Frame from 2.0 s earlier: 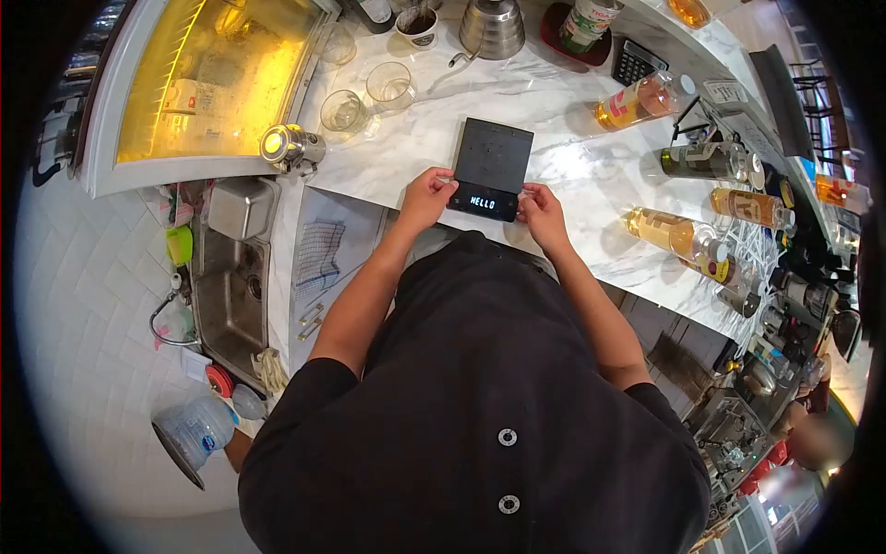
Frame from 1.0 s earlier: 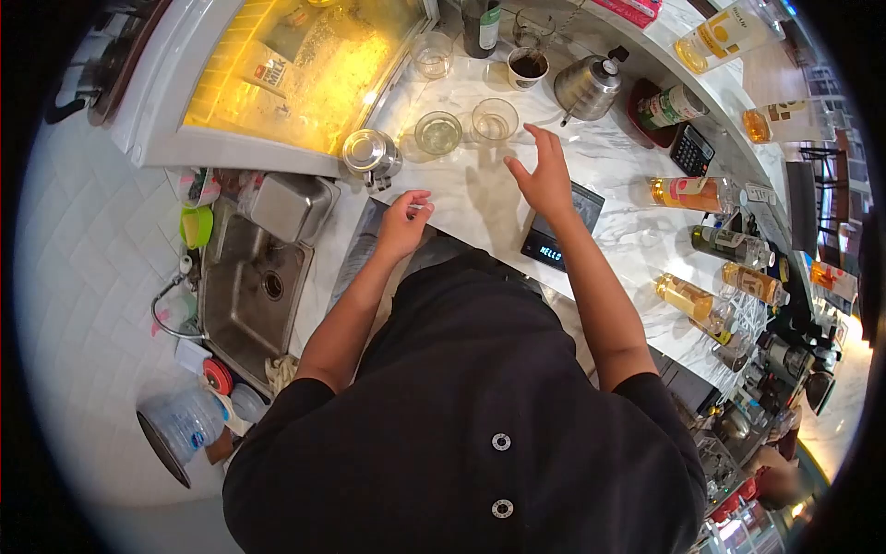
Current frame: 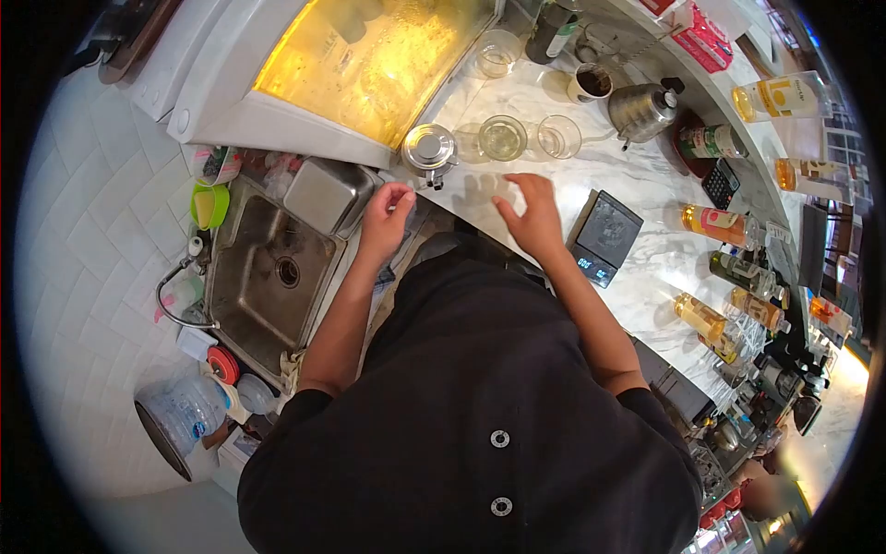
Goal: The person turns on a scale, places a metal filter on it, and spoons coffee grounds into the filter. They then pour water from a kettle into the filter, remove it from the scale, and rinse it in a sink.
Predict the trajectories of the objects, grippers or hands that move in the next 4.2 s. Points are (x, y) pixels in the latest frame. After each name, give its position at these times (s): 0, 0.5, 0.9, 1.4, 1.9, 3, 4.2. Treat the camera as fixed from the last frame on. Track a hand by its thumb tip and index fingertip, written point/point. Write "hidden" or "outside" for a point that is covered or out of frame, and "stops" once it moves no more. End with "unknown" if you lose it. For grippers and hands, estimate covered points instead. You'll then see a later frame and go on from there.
metal coffee filter with handles: (429, 150) (431, 152) (456, 170) (587, 228) (643, 240) (618, 224) (635, 245)
round metal filter lid: (428, 145) (430, 147) (455, 166) (589, 224) (646, 236) (621, 218) (645, 247)
left hand: (410, 196)/(410, 192) (429, 187)/(427, 185) (440, 198)/(438, 202) (565, 249)/(558, 247) (632, 255)/(626, 249) (583, 235)/(577, 229) (616, 269)/(617, 254)
right hand: (498, 201)/(509, 179) (434, 194)/(436, 194) (472, 199)/(469, 208) (599, 257)/(587, 266) (646, 266)/(633, 273) (626, 273)/(618, 261) (640, 278)/(631, 282)

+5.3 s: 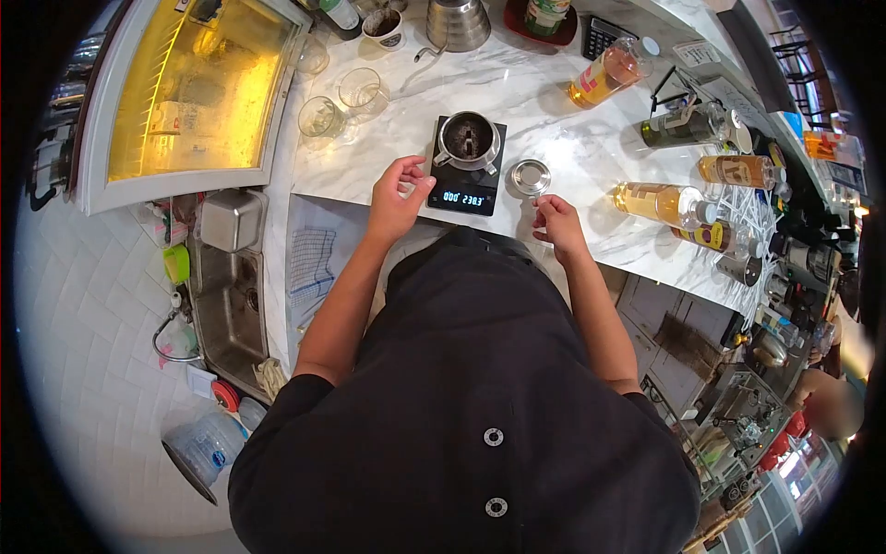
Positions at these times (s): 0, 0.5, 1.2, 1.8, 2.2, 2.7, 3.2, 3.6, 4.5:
black digital scale: (467, 166) (467, 166) (467, 166) (466, 167) (445, 173) stops
white paper cup of coffee grounds: (383, 26) (383, 26) (383, 26) (383, 26) (383, 26) (383, 26) (383, 26) (384, 25) (309, 52)
long twisted metal bar spoon: hidden hidden hidden hidden hidden hidden outside outside (357, 12)
left hand: (430, 181)/(423, 162) (410, 207)/(406, 192) (414, 193)/(415, 180) (428, 165)/(433, 156) (410, 171)/(413, 158) (371, 170)/(376, 154) (356, 39)/(345, 15) (381, 43)/(369, 9) (316, 78)/(285, 30)
right hand: (540, 198)/(533, 206) (518, 230)/(512, 237) (523, 207)/(522, 207) (504, 172)/(499, 164) (484, 178)/(479, 172) (509, 145)/(507, 138) outside outside (380, 12)/(376, 12)

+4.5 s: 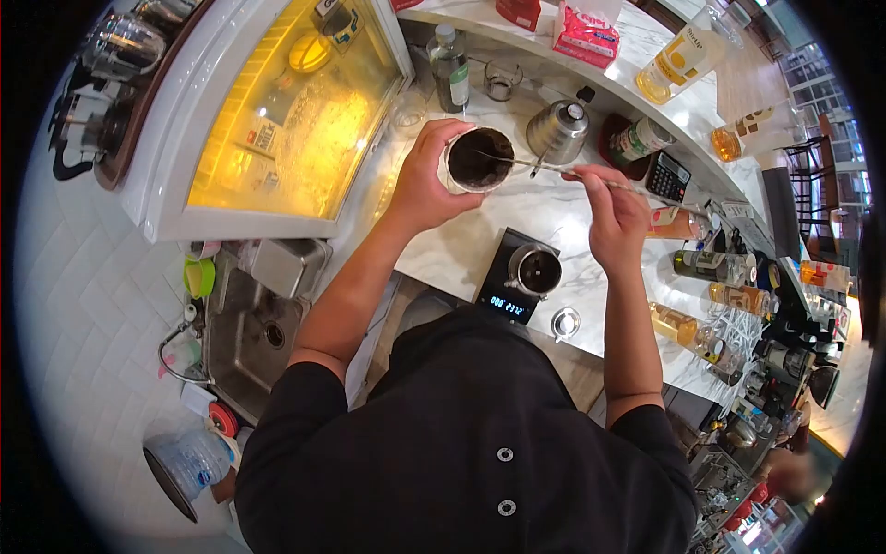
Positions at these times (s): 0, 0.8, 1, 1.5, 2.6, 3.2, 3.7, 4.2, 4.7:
white paper cup of coffee grounds: (478, 159) (503, 314) (516, 329) (522, 331) (497, 285) (514, 292) (528, 301) (531, 299) (482, 286)
long twisted metal bar spoon: (570, 173) (607, 383) (606, 393) (610, 372) (618, 336) (622, 361) (619, 348) (618, 326) (634, 315)
left hand: (480, 191)/(469, 128) (514, 341)/(494, 301) (525, 357)/(509, 319) (530, 358)/(518, 321) (517, 316)/(487, 266) (525, 318)/(505, 276) (534, 325)/(521, 286) (532, 322)/(527, 284) (503, 308)/(474, 268)
right hand: (583, 179)/(572, 169) (616, 378)/(611, 367) (618, 387)/(611, 378) (630, 367)/(616, 358) (619, 331)/(611, 322) (636, 359)/(628, 349) (619, 338)/(609, 329) (634, 322)/(619, 314) (646, 313)/(633, 306)

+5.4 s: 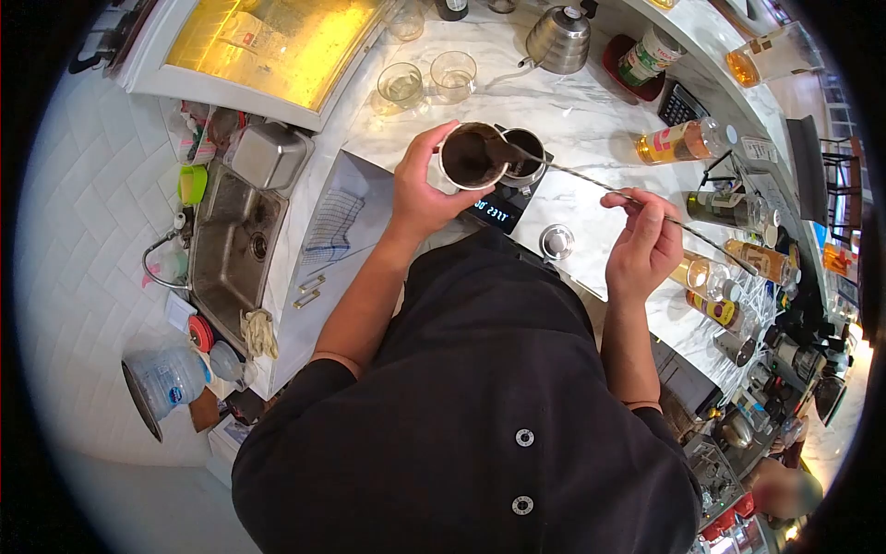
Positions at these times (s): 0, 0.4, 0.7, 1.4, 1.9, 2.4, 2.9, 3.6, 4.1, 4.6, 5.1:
white paper cup of coffee grounds: (472, 157) (488, 166) (492, 165) (423, 134) (447, 145) (474, 157) (424, 131) (432, 115) (423, 15) (463, 13) (465, 22)
long twisted metal bar spoon: (626, 198) (603, 205) (602, 190) (628, 196) (644, 192) (604, 185) (638, 192) (548, 96) outside outside outside
left hand: (485, 185)/(454, 126) (497, 194)/(470, 131) (499, 192)/(477, 131) (447, 153)/(405, 113) (464, 169)/(432, 117) (483, 185)/(455, 123) (437, 153)/(410, 105) (437, 142)/(423, 90) (430, 38)/outside (472, 31)/(454, 3) (470, 39)/(454, 8)
right hand: (653, 204)/(634, 189) (600, 197)/(584, 187) (606, 186)/(587, 180) (640, 192)/(622, 183) (661, 196)/(645, 183) (590, 173)/(573, 167) (646, 188)/(627, 178) (542, 82)/(527, 88) outside outside outside

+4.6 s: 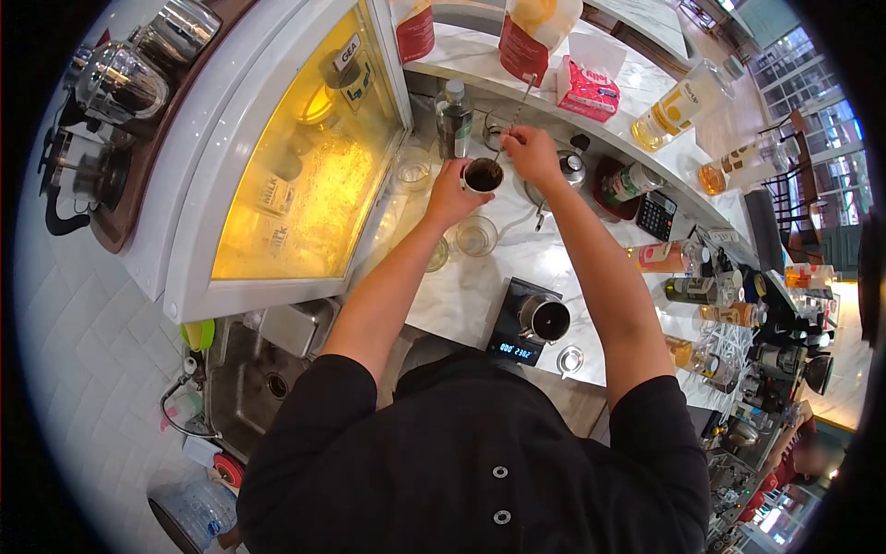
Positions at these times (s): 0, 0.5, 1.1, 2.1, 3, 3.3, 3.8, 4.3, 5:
long twisted metal bar spoon: (515, 122) (520, 130) (519, 133) (509, 128) (514, 143) stops
steel gooseneck kettle: (561, 176) (561, 176) (561, 176) (561, 176) (561, 176) (561, 176) (555, 180) (554, 190) (555, 205)
left hand: (492, 197)/(471, 163) (485, 198)/(465, 162) (472, 207)/(452, 166) (444, 226)/(423, 196) (442, 242)/(422, 214) (446, 249)/(429, 220) (448, 298)/(439, 277) (445, 318)/(437, 299) (461, 319)/(454, 298)
right hand: (502, 138)/(504, 139) (504, 143)/(506, 145) (504, 147)/(512, 142) (501, 145)/(514, 137) (507, 150)/(519, 142) (551, 158)/(548, 155) (579, 132)/(574, 126) (584, 152)/(580, 157) (591, 189)/(594, 183)

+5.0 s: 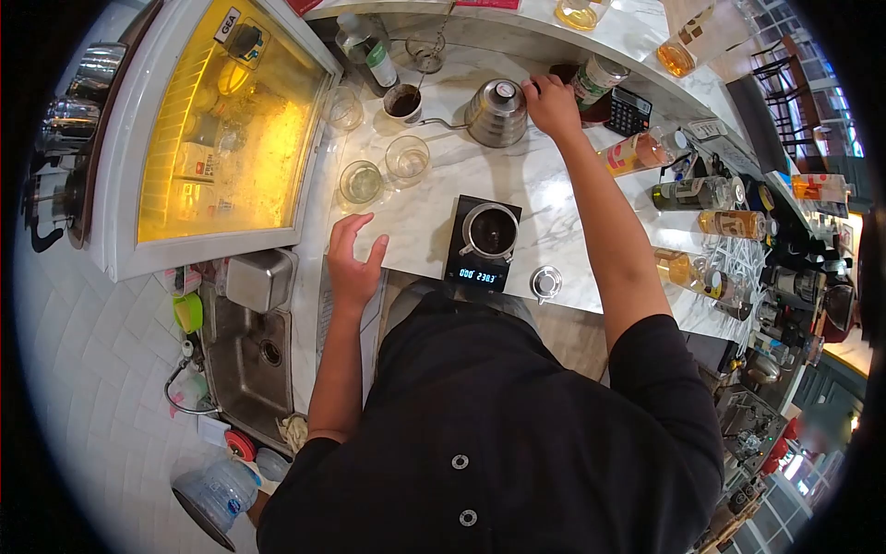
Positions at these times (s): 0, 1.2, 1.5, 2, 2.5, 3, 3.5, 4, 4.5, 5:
steel gooseneck kettle: (497, 112) (519, 144) (549, 160) (598, 241) (603, 292) (600, 302) (605, 300) (601, 301) (607, 301) (610, 300)
left hand: (383, 240)/(371, 219) (432, 264)/(420, 243) (447, 263)/(437, 240) (459, 261)/(451, 233) (465, 267)/(457, 243) (464, 263)/(458, 247) stops
right hand: (525, 83)/(532, 80) (558, 139)/(555, 155) (597, 162)/(589, 183) (658, 261)/(646, 266) (657, 310)/(648, 320) (651, 320)/(644, 328) (655, 318)/(648, 333) (650, 320)/(644, 323) (659, 318)/(654, 335) (661, 319)/(655, 324)

